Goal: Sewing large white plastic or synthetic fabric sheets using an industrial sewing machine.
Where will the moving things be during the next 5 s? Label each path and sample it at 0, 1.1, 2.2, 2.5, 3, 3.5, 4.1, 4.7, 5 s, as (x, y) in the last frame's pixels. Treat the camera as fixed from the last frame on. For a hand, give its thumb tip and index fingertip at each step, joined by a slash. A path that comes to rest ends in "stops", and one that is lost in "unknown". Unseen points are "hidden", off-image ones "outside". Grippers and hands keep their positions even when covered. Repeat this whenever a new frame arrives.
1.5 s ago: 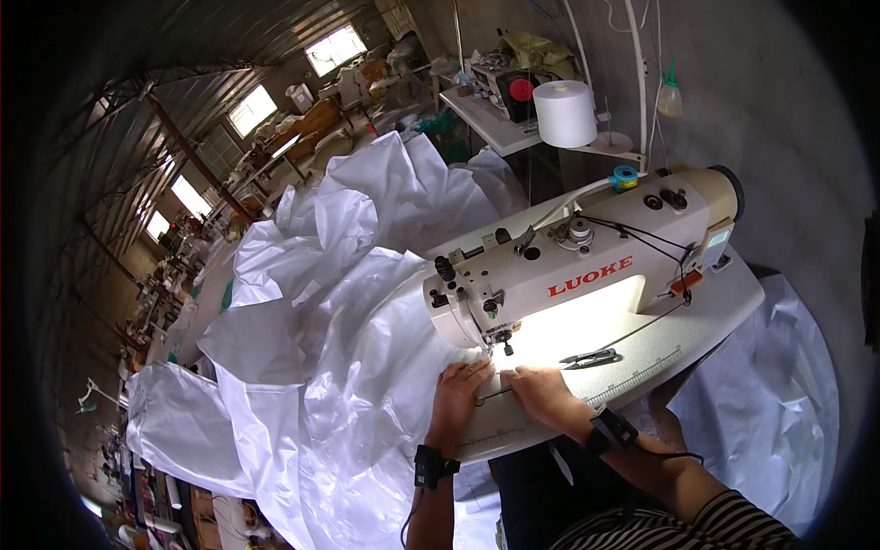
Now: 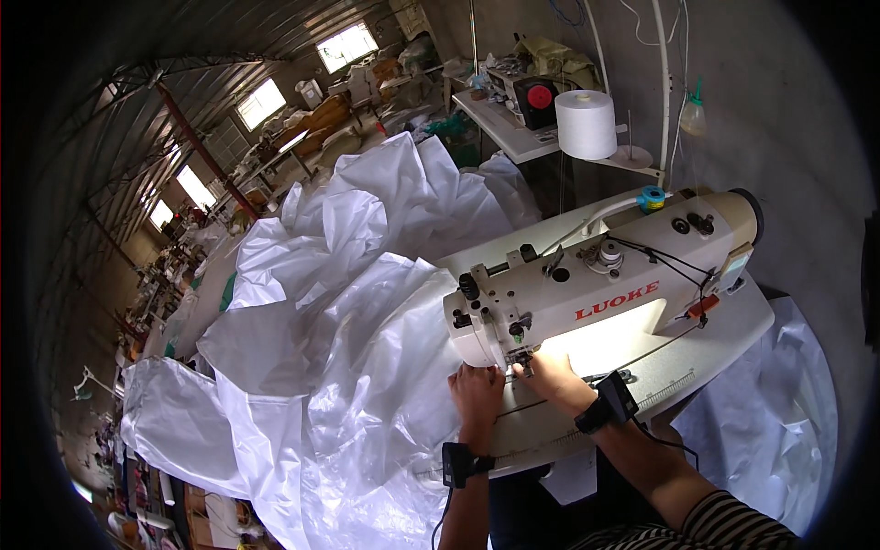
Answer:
white fabric sheet with translucent plastic liner: (378, 410) (384, 430) (396, 443) (399, 440) (418, 453) (430, 466) (427, 469) (417, 466) (418, 467)
left hand: (498, 373)/(487, 367) (397, 465)/(386, 456) (442, 467)/(424, 437) (451, 456)/(441, 428) (457, 464)/(444, 430) (563, 515)/(559, 470) (546, 546)/(544, 528) (572, 539)/(576, 533) (531, 428)/(522, 404)
right hand: (519, 367)/(527, 363) (507, 491)/(501, 489) (503, 509)/(497, 496) (478, 511)/(476, 506) (576, 532)/(563, 526) (577, 514)/(566, 515) (567, 523)/(560, 530) (559, 491)/(559, 463) (563, 494)/(562, 466)

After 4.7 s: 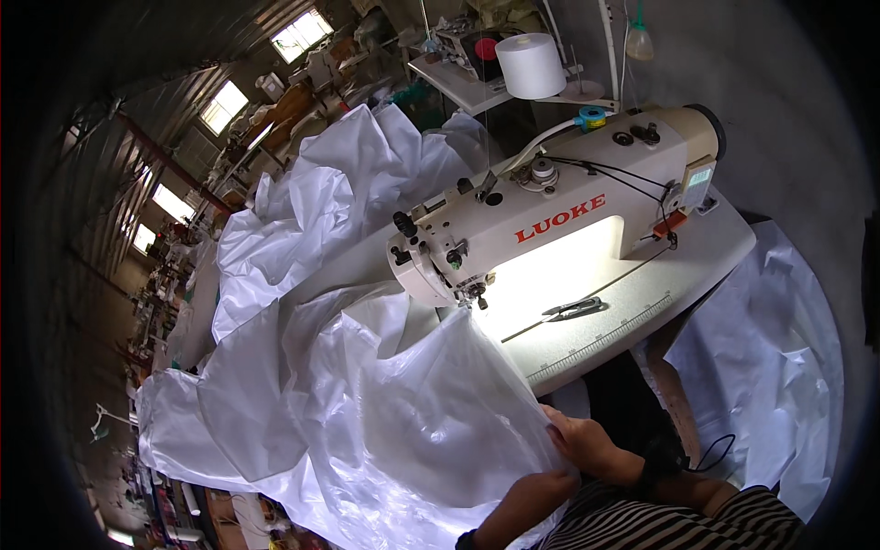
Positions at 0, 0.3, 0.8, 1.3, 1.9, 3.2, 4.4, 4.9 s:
white fabric sheet with translucent plastic liner: (399, 419) (400, 420) (397, 420) (394, 411) (381, 406) (391, 447) (418, 448) (413, 452)
left hand: (567, 484)/(570, 477) (507, 368)/(493, 344) (518, 412)/(518, 391) (493, 423)/(496, 408) (418, 367)/(410, 343) (238, 513)/(234, 514) (470, 494)/(466, 488) (485, 501)/(480, 495)
right hand: (546, 433)/(542, 403) (551, 435)/(545, 406) (558, 439)/(541, 409) (532, 420)/(516, 390) (508, 379)/(503, 349) (565, 471)/(552, 479) (560, 494)/(548, 492) (563, 496)/(551, 493)

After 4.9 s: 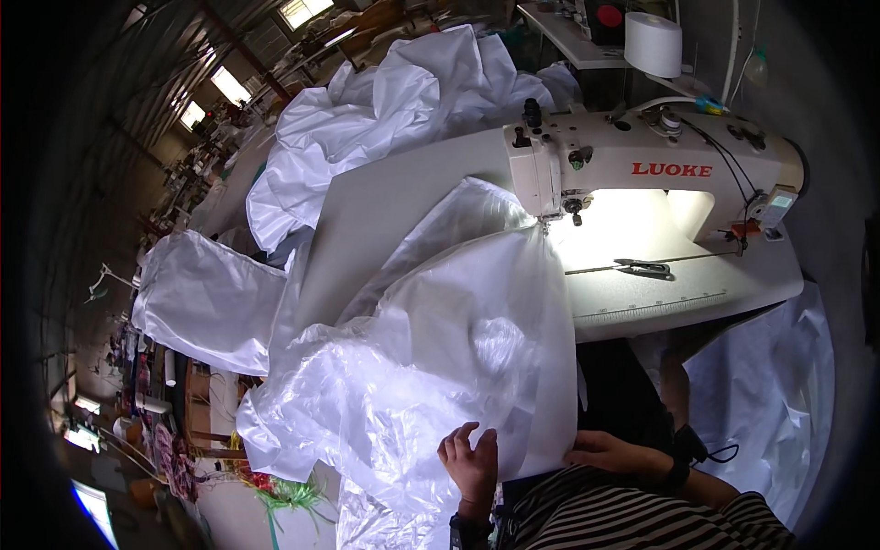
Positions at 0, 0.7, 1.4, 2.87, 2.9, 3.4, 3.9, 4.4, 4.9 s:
white fabric sheet with translucent plastic liner: (433, 364) (438, 359) (451, 339) (444, 318) (443, 319) (463, 328) (457, 331) stops
left hand: (488, 440)/(487, 431) (566, 478)/(568, 471) (454, 418)/(436, 415) (400, 322)/(394, 330) (398, 321)/(392, 330) (408, 332)/(402, 327) (486, 406)/(483, 400) (501, 398)/(497, 396) (535, 430)/(525, 425)
right hand: (568, 458)/(555, 452) (527, 424)/(514, 422) (585, 419)/(582, 382) (510, 413)/(506, 398) (506, 423)/(502, 410) (593, 433)/(585, 438) (591, 437)/(583, 443) (587, 440)/(574, 439) (595, 429)/(591, 419)

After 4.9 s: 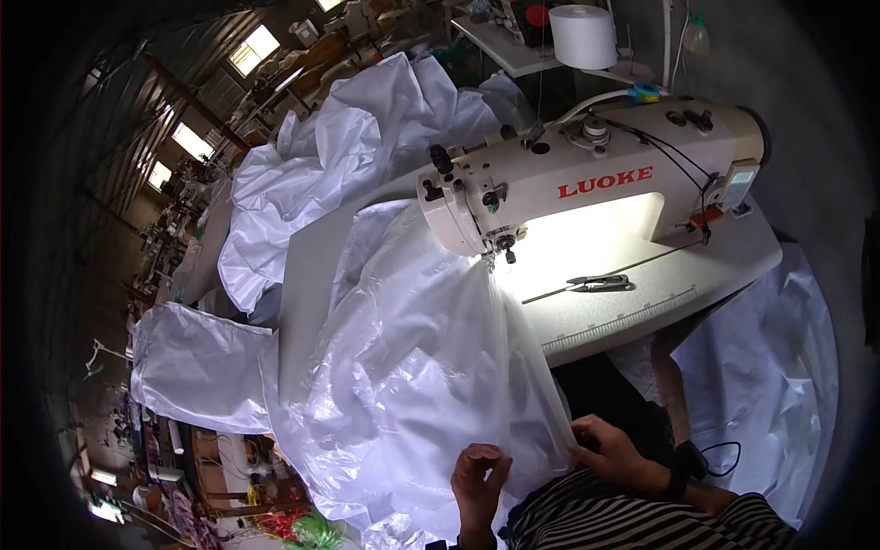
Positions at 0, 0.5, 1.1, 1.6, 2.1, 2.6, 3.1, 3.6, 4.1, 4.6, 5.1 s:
white fabric sheet with translucent plastic liner: (419, 378) (427, 378) (423, 373) (429, 379) (429, 377) (412, 366) (414, 357) (384, 322) (381, 323) (382, 315) (371, 320)
left hand: (512, 460)/(500, 457) (440, 451)/(415, 433) (488, 466)/(485, 463) (546, 471)/(546, 467) (560, 472)/(559, 468) (553, 470)/(559, 454) (489, 388)/(467, 366) (435, 292)/(414, 273) (432, 290)/(412, 271) (455, 302)/(443, 281) (437, 275)/(423, 259)
right hand: (573, 450)/(569, 439) (568, 493)/(571, 488) (560, 462)/(564, 452) (559, 495)/(562, 484) (571, 494)/(572, 485) (552, 400)/(549, 379) (541, 422)/(531, 385) (513, 344)/(510, 311) (521, 351)/(522, 319) (514, 330)/(508, 302) (487, 309)/(486, 280)

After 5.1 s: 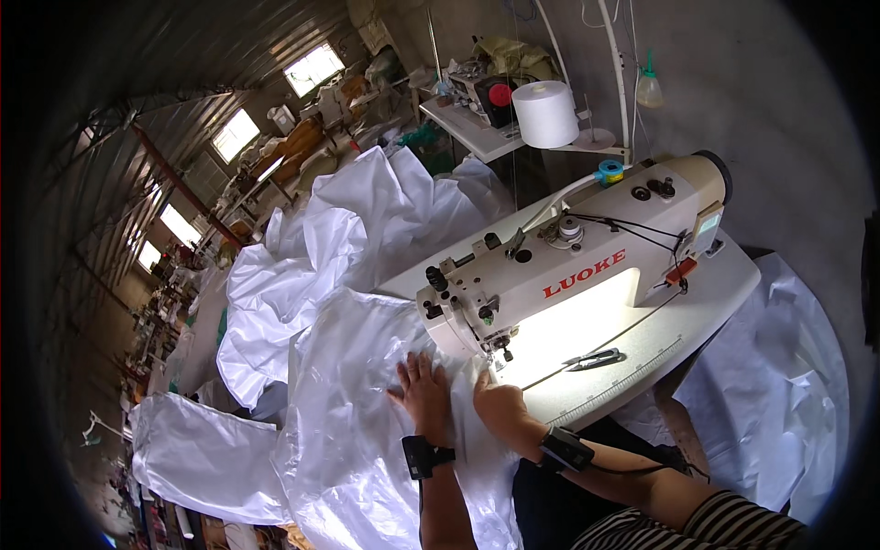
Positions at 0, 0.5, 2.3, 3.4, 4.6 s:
white fabric sheet with translucent plastic liner: (382, 419) (370, 419) (370, 451) (376, 460) (376, 460)
dark metal thread snips: (593, 359) (593, 359) (484, 374) (560, 361) (560, 361)
left hand: (438, 370)/(422, 356) (427, 379)/(417, 361) (429, 424)/(413, 409) (439, 421)/(443, 401) (512, 404)/(507, 382)
right hand: (490, 396)/(486, 369) (467, 392)/(467, 366) (504, 379)/(499, 367) (476, 539)/(456, 512) (504, 531)/(474, 509)

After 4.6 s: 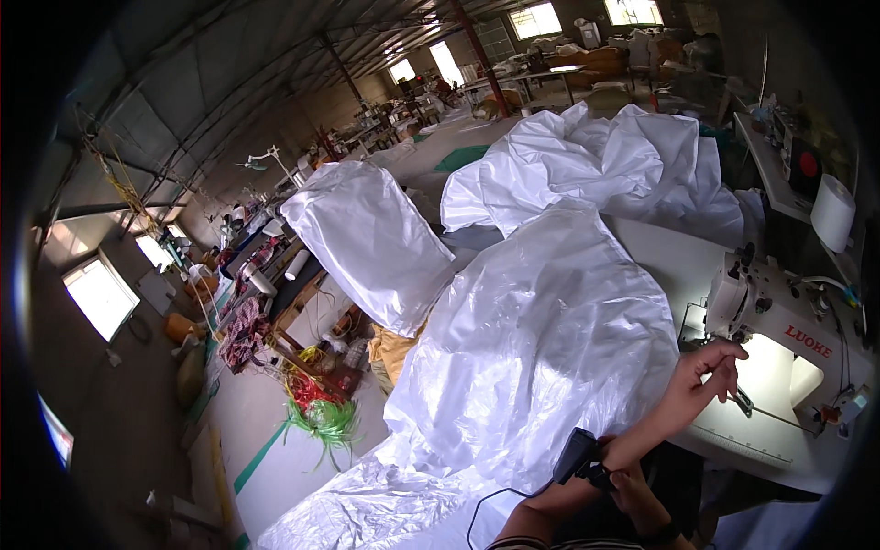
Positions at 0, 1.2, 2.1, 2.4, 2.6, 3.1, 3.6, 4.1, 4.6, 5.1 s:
white fabric sheet with translucent plastic liner: (529, 344) (529, 344) (529, 344) (529, 344) (529, 344) (496, 358) (528, 321) (560, 315) (550, 340) (341, 443)
left hand: (729, 380)/(744, 360) (658, 399)/(665, 386) (694, 497)/(711, 469) (667, 533)/(692, 499) (614, 518)/(626, 501) (587, 501)/(601, 492) (513, 428)/(528, 412) (512, 422)/(526, 410) (442, 456)/(452, 449) (380, 416)/(369, 403)
right hand: (612, 476)/(597, 443) (686, 398)/(673, 394) (710, 368)/(719, 357) (692, 401)/(702, 391) (636, 461)/(650, 443) (558, 322)/(540, 318) (677, 254)/(647, 211) (715, 211)/(697, 175) (745, 314)/(729, 285) (575, 476)/(564, 467)

